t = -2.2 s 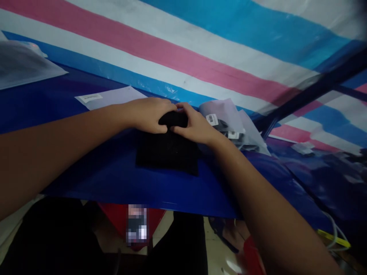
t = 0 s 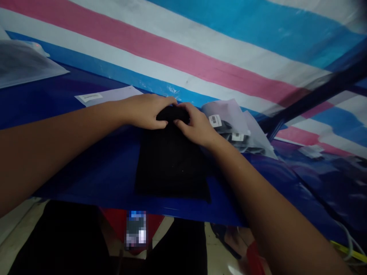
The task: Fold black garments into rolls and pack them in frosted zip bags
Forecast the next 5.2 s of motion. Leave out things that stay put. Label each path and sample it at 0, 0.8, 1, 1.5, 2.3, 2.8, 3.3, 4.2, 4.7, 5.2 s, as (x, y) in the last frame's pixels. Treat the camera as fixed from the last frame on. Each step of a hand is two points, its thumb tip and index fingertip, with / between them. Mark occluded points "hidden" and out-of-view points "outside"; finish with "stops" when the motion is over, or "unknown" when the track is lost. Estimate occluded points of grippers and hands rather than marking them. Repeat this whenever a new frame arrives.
black garment: (172, 154) (174, 157) (173, 156) (172, 154) (172, 155) (173, 153) (174, 156) (175, 163) (174, 164) (174, 166)
left hand: (166, 123)/(178, 107) (163, 117)/(178, 102) (161, 115)/(180, 100) (165, 109)/(186, 97) (168, 110)/(187, 93) (158, 98)/(174, 89) unknown
right hand: (176, 122)/(174, 109) (178, 118)/(175, 108) (180, 114)/(179, 109) (182, 109)/(179, 97) (184, 106)/(179, 95) (178, 118)/(177, 106) (172, 112)/(175, 105) (174, 113)/(177, 107) (176, 111)/(180, 108) (180, 110)/(180, 105)

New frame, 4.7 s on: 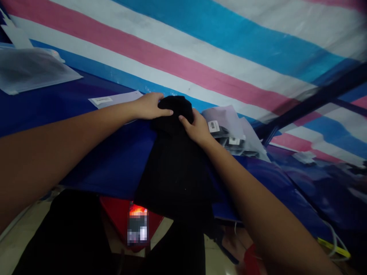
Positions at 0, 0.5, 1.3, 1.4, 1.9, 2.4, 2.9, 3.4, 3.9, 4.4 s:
black garment: (176, 164) (176, 166) (175, 168) (175, 168) (176, 169) (175, 169) (176, 169) (175, 171) (176, 184) (176, 181)
left hand: (171, 113)/(165, 108) (167, 111)/(168, 103) (170, 112)/(186, 107) (171, 113)/(187, 107) (176, 115)/(188, 107) (176, 110)/(184, 107) (176, 114)/(186, 108) (177, 109)/(185, 107) (178, 106)/(183, 106) unknown
right hand: (180, 116)/(182, 113) (183, 115)/(183, 111) (188, 113)/(183, 111) (188, 113)/(181, 111) (190, 114)/(182, 112) (185, 113)/(178, 112) (187, 115)/(184, 111) (186, 113)/(183, 106) (185, 110)/(185, 101) (186, 119)/(180, 114)

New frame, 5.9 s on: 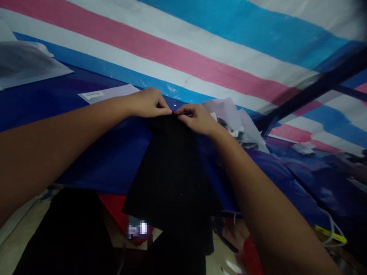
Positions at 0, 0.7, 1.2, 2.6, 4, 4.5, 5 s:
black garment: (173, 177) (173, 177) (171, 176) (174, 179) (175, 165) (176, 163) (173, 154)
left hand: (167, 113)/(169, 114) (166, 118)/(172, 113) (158, 116)/(171, 116) (170, 123)/(167, 120) (169, 129)/(171, 121) (176, 125)/(169, 121) (171, 133)/(171, 123)
right hand: (180, 117)/(175, 117) (174, 120)/(172, 117) (186, 123)/(172, 119) (175, 128)/(178, 122) (174, 127)/(175, 122) (175, 132)/(177, 124) (178, 127)/(179, 120)

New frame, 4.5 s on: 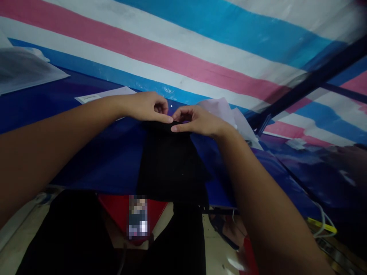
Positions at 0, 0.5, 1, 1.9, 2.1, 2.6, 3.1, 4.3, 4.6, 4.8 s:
black garment: (173, 162) (170, 154) (171, 157) (169, 150) (169, 152) (165, 139) (167, 129) (172, 125) (176, 103) (177, 86)
left hand: (171, 125)/(165, 122) (167, 133)/(168, 123) (170, 135)/(162, 131) (170, 145)/(171, 133) (171, 148)/(170, 134) (164, 147)/(159, 139) (159, 139)/(163, 129) (165, 137)/(170, 124) (171, 122)/(172, 113) (181, 108)/(182, 102)
right hand: (171, 132)/(172, 124) (173, 127)/(175, 120) (174, 139)/(178, 129) (175, 142)/(176, 137) (172, 152)/(170, 142) (167, 148)/(170, 129) (166, 143)/(169, 130) (173, 136)/(172, 124) (184, 106)/(187, 94) (189, 80)/(175, 87)

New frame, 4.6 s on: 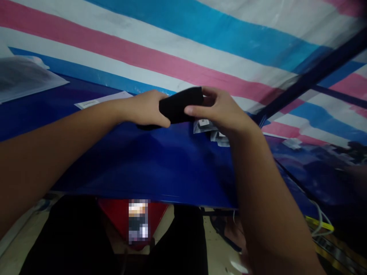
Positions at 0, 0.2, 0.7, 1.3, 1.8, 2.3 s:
black garment: (173, 108) (174, 92) (184, 103) (174, 112) (171, 127) (173, 135)
frosted zip bag with label: (108, 100) (108, 100) (108, 100) (135, 125) (139, 126) (149, 127)
left hand: (169, 126)/(170, 116) (179, 112)/(179, 106) (176, 106)/(166, 92) (153, 120)/(143, 122) (165, 111)/(158, 116) (172, 103)/(171, 102)
right hand: (181, 110)/(184, 99) (185, 87)/(172, 92) (176, 94)/(172, 98) (170, 99)/(165, 107) (161, 119)/(163, 118) (160, 128)/(160, 114)

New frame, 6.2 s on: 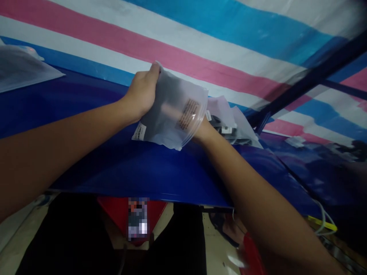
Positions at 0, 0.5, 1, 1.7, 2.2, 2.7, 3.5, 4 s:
black garment: (158, 108) (156, 108) (164, 114) (166, 151) (155, 134) (146, 113) (151, 139) (163, 151)
frosted zip bag with label: (171, 108) (166, 109) (171, 113) (179, 149) (167, 132) (153, 107) (160, 137) (171, 148)
right hand: (164, 111)/(166, 107) (181, 90)/(183, 100) (178, 95)/(178, 105) (171, 101)/(180, 113) (171, 109)/(177, 117) (180, 103)/(196, 115) (181, 111)/(183, 106) (167, 108)/(174, 116)

